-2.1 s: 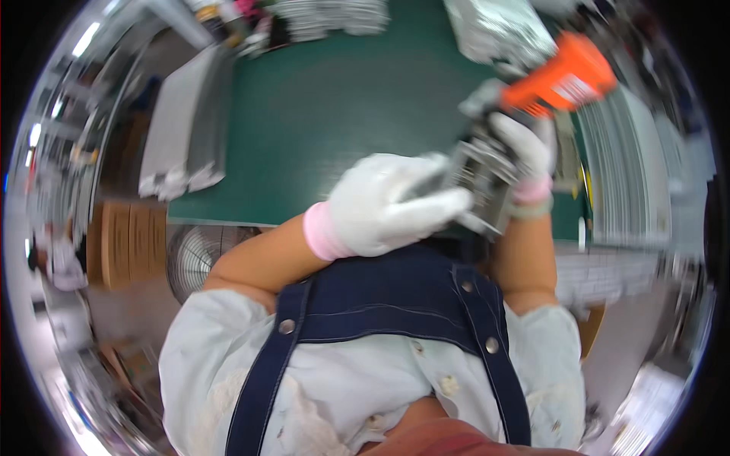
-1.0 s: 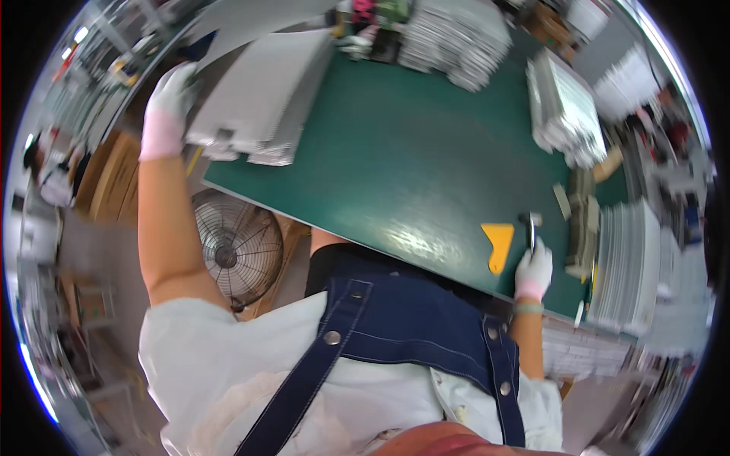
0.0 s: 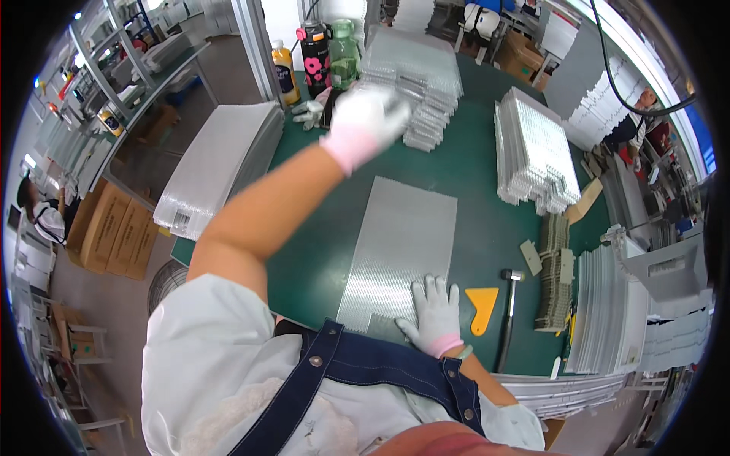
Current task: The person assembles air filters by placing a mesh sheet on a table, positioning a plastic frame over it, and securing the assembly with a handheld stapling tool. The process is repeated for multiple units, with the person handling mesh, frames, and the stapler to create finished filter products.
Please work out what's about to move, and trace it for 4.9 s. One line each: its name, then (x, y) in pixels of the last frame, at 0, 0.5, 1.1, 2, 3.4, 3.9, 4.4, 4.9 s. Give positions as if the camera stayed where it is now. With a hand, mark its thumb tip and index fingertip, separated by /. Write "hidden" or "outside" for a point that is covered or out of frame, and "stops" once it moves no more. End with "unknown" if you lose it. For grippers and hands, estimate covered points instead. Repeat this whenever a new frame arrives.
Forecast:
notched metal mesh sheet: (411, 59) (419, 54) (443, 78) (399, 262) (405, 278) (389, 275) stops
left hand: (406, 112)/(395, 101) (394, 34)/(376, 21) (341, 57)/(345, 49) (358, 273)/(342, 264) (350, 269)/(333, 260) (344, 289)/(330, 281) (343, 289)/(329, 282) (345, 281)/(340, 259)
right hand: (401, 320)/(419, 283) (397, 322)/(416, 284) (429, 311)/(444, 279) (426, 303)/(445, 302) (443, 315)/(453, 310) (417, 322)/(434, 318) stops

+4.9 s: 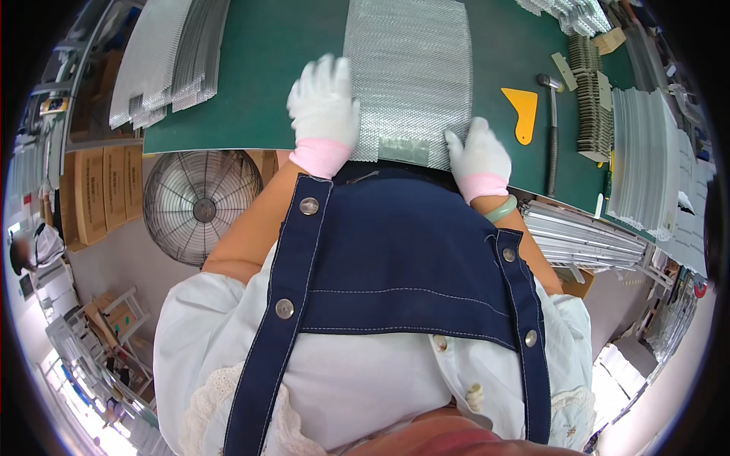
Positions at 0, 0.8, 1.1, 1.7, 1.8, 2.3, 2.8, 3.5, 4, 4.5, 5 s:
notched metal mesh sheet: (408, 75) (412, 60) (411, 60) (410, 62) (411, 63) (412, 59) (412, 59) (412, 59) (412, 59) (412, 59) hidden
notched metal mesh sheet: outside outside outside outside outside outside outside hidden outside (431, 39) (417, 58)
left hand: (356, 88)/(345, 62) (392, 53)/(376, 27) (395, 53)/(378, 28) (389, 19)/outside (387, 21)/outside (393, 84)/(390, 37) (405, 87)/(398, 39) (383, 91)/(396, 44) (517, 41)/outside (387, 82)/(333, 53) (381, 89)/(344, 66)
right hand: (448, 133)/(474, 131) (452, 91)/(452, 67) (429, 56)/(458, 28) (424, 58)/(454, 27) (425, 55)/(455, 25) (419, 55)/(447, 26) outside unknown

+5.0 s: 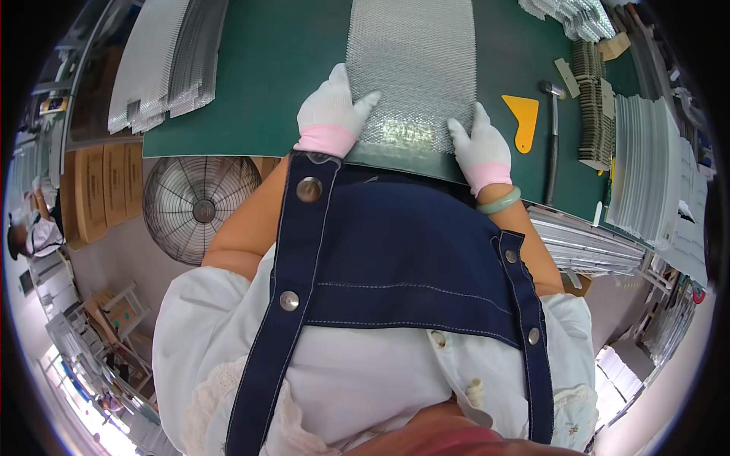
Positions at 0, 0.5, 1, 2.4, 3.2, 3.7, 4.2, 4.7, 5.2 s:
notched metal mesh sheet: (412, 65) (412, 63) (411, 69) (422, 97) (405, 115) (408, 112) (408, 112) (408, 112) (420, 100)
gray-green plastic latch: (567, 78) (567, 78) (567, 78) (549, 69) (409, 177) (405, 176) (399, 175) (410, 176) (412, 170)
left hand: (376, 96)/(339, 71) (376, 96)/(341, 75) (378, 120)/(365, 92) (363, 168)/(361, 180) (373, 157)/(377, 155) (378, 170)/(390, 169) (376, 174)/(383, 172) (396, 160)/(374, 146) (420, 142)/(437, 106)
right hand: (452, 120)/(480, 106) (450, 123)/(482, 109) (441, 125)/(454, 103) (541, 75)/(540, 63) (414, 186)/(406, 173) (409, 182)/(400, 170) (447, 169)/(433, 169) (427, 199)/(410, 205) (410, 164)/(389, 174)

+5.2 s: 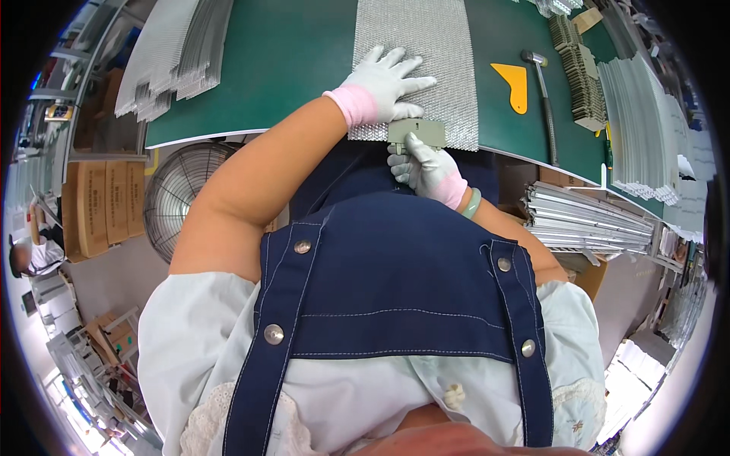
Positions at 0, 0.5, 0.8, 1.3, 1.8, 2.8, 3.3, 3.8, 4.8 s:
notched metal mesh sheet: (415, 66) (416, 79) (415, 71) (412, 66) (416, 86) (420, 91) (422, 91) (421, 80) (423, 81)
gray-green plastic latch: (416, 135) (427, 151) (430, 139) (432, 138) (437, 156) (440, 158) (440, 158) (442, 143) (442, 141)
left hand: (420, 112)/(432, 79) (421, 118)/(438, 92) (427, 113)/(440, 80) (432, 118)/(443, 81) (421, 125)/(441, 100) (424, 128)/(444, 103) (427, 127)/(446, 102) (438, 123)/(443, 91) (422, 122)/(442, 89)
right hand: (413, 130)/(393, 146) (423, 150)/(410, 164) (431, 138)/(414, 150) (432, 138)/(419, 148) (440, 156)/(425, 164) (444, 153)/(432, 158) (446, 154)/(432, 159) (446, 142)/(434, 149) (444, 142)/(433, 145)

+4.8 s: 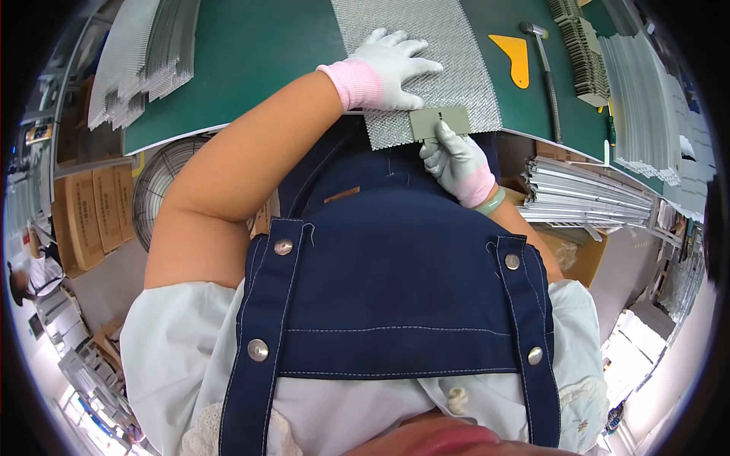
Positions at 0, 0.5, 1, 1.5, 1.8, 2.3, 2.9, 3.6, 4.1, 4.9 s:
notched metal mesh sheet: (414, 57) (412, 55) (405, 50) (407, 25) stops
gray-green plastic latch: (439, 123) (437, 119) (449, 121) (435, 92) stops
folding aluminum frame strip: hidden hidden hidden hidden (578, 230) (546, 210) (416, 174) (413, 165) (407, 161) (415, 184)
left hand: (415, 102)/(436, 65) (413, 91)/(436, 68) (419, 115)/(443, 71) (437, 129)/(457, 75) (495, 173)/(521, 132) unknown
right hand: (441, 123)/(429, 126) (441, 118)/(426, 127) (453, 148)/(442, 149) (535, 202)/(524, 209) (582, 217)/(559, 218) (619, 225)/(620, 211) (481, 137)/(539, 78) (485, 137)/(530, 87) (464, 108)/(484, 71) (478, 138)/(480, 127)

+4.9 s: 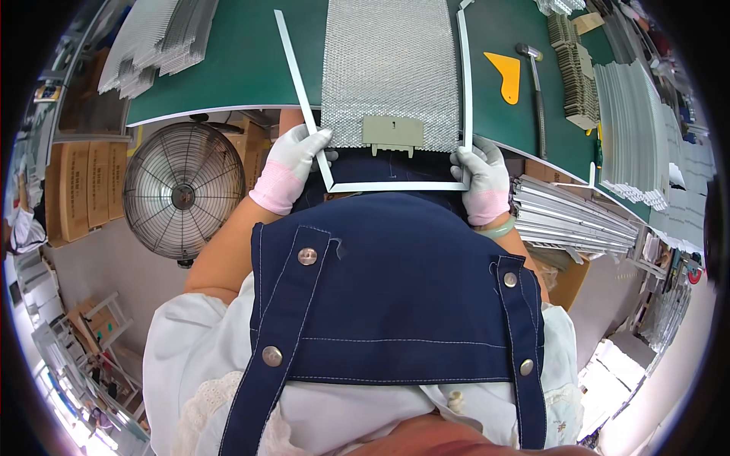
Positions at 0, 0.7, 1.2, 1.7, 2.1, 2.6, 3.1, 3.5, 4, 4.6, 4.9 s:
notched metal mesh sheet: (390, 68) (384, 78) (382, 81) (380, 89) (382, 88) (383, 94) (384, 96) (384, 101) (384, 106) (379, 99) (376, 90)
gray-green plastic latch: (392, 131) (392, 131) (382, 150) (371, 165) (366, 161) (373, 163) (374, 168) (373, 174) stops
folding aluminum frame strip: (397, 186) (390, 191) (387, 187) (387, 177) (380, 163) (384, 167) (386, 169) (385, 174) (386, 183) (383, 180) (380, 189)
left hand: (328, 129)/(331, 135) (335, 148)/(340, 140) (331, 136)/(335, 127) (333, 136)/(339, 130) (328, 118)/(334, 114) (331, 160)/(340, 135) (342, 155)/(355, 136) (349, 155)/(357, 151) (343, 148)/(347, 142) (335, 138)/(343, 131) (329, 126)/(338, 121)
right hand: (463, 147)/(467, 138) (454, 147)/(445, 139) (451, 135)/(442, 131) (447, 138)/(439, 129) (439, 133)/(432, 127) (435, 138)/(431, 131) (438, 138)/(431, 134) (433, 151)/(420, 155) (437, 166)/(427, 166) (435, 157)/(423, 151) (449, 131)/(437, 132)

